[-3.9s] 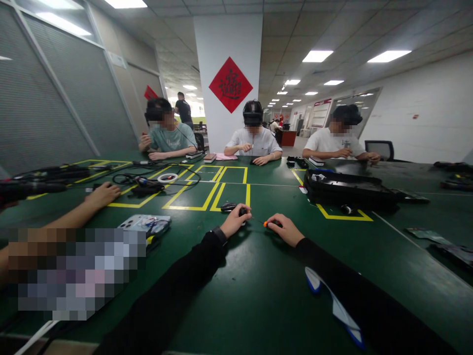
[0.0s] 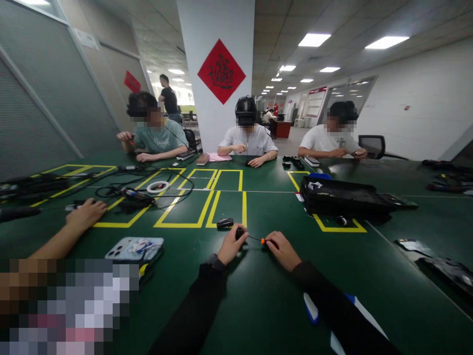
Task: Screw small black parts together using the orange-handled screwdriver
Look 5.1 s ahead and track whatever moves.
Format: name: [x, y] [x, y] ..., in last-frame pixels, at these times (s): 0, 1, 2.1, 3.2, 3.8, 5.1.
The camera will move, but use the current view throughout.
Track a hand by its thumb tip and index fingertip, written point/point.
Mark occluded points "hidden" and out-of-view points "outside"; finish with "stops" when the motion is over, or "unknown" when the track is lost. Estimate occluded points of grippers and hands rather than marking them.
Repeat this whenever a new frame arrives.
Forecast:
right hand: [269, 241]/[265, 243] [270, 245]/[267, 243] [267, 253]/[267, 245] [269, 249]/[268, 243] stops

